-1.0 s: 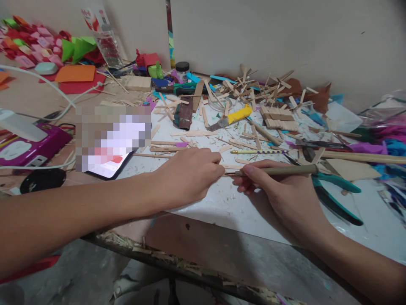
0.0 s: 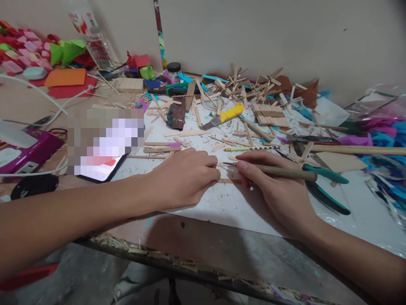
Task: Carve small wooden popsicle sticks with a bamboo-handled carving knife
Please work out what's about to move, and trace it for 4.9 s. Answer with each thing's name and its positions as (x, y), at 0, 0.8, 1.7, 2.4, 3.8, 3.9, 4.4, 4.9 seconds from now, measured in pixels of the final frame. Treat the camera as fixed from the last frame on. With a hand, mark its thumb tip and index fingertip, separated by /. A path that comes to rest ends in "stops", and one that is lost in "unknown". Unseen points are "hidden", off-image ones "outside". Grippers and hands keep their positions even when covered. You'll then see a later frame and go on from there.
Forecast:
bamboo-handled carving knife: (271, 171) (278, 178) (275, 177) (271, 174) (268, 168) (270, 169) (267, 168) (265, 169)
left hand: (213, 179)/(210, 184) (218, 184)/(218, 191) (215, 184)/(216, 192) (210, 183)/(212, 192) stops
right hand: (236, 160)/(236, 163) (240, 172)/(242, 173) (236, 176)/(239, 185) (234, 175)/(239, 186) (234, 173)/(239, 186) (232, 173)/(239, 186) (234, 172)/(240, 185) (227, 177)/(236, 186)

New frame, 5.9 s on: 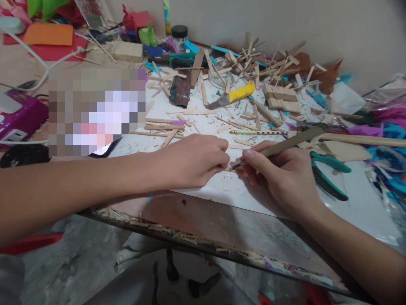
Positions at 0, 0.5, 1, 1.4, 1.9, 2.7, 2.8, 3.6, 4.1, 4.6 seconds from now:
bamboo-handled carving knife: (278, 148) (284, 148) (284, 161) (281, 161) (281, 160) (281, 160) (280, 160) (280, 161) stops
right hand: (242, 150)/(246, 167) (242, 150)/(245, 159) (245, 157)/(245, 163) (242, 155)/(243, 163) (241, 156)/(242, 162) (244, 159)/(243, 159) (243, 160)/(242, 159) (243, 161)/(242, 160) (239, 160)/(240, 165) (240, 161)/(241, 165)

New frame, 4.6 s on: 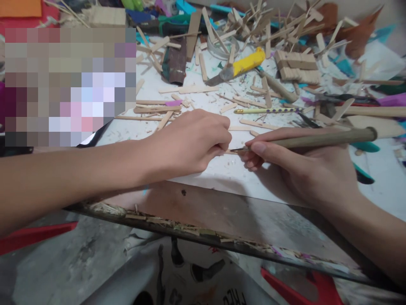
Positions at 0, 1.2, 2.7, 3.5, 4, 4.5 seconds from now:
bamboo-handled carving knife: (303, 142) (310, 134) (304, 143) (363, 122) outside (397, 136)
small wooden popsicle stick: (230, 152) (231, 152) (230, 152) (251, 150) (256, 154) (243, 149)
left hand: (219, 144)/(219, 157) (219, 145)/(219, 156) (220, 145)/(219, 156) (216, 146)/(220, 160) (230, 153)/(235, 156) (241, 164)/(247, 136)
right hand: (248, 143)/(249, 148) (258, 136)/(260, 139) (249, 139)/(251, 147) (295, 125)/(296, 121) (342, 118)/(316, 125) (356, 137)/(338, 133)

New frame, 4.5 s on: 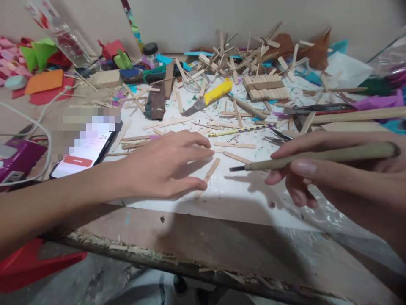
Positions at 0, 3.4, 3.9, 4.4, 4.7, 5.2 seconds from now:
bamboo-handled carving knife: (313, 158) (284, 186) (275, 182) (265, 177) (267, 174) (271, 176)
small wooden popsicle stick: (211, 172) (211, 176) (211, 176) (211, 176) (207, 178) (205, 190)
left hand: (208, 187)/(215, 159) (207, 195)/(215, 174) (207, 195)/(215, 173) (207, 194)/(216, 168) (203, 175)/(200, 181) (204, 176)/(200, 183)
right hand: (283, 161)/(277, 156) (266, 192)/(257, 177) unknown

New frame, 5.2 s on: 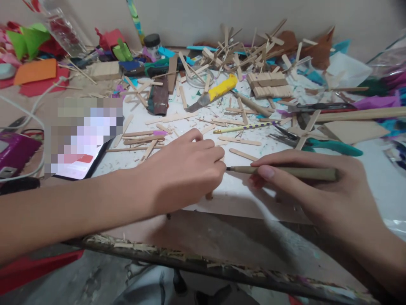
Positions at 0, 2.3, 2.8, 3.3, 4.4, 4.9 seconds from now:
bamboo-handled carving knife: (283, 172) hidden hidden (290, 201) (283, 202) (293, 213)
small wooden popsicle stick: (212, 186) (216, 193) (217, 196) stops
left hand: (211, 172)/(207, 180) (199, 182)/(197, 193) (198, 180)/(199, 193) (194, 179)/(196, 194) (193, 178)/(202, 193) (196, 177)/(200, 194)

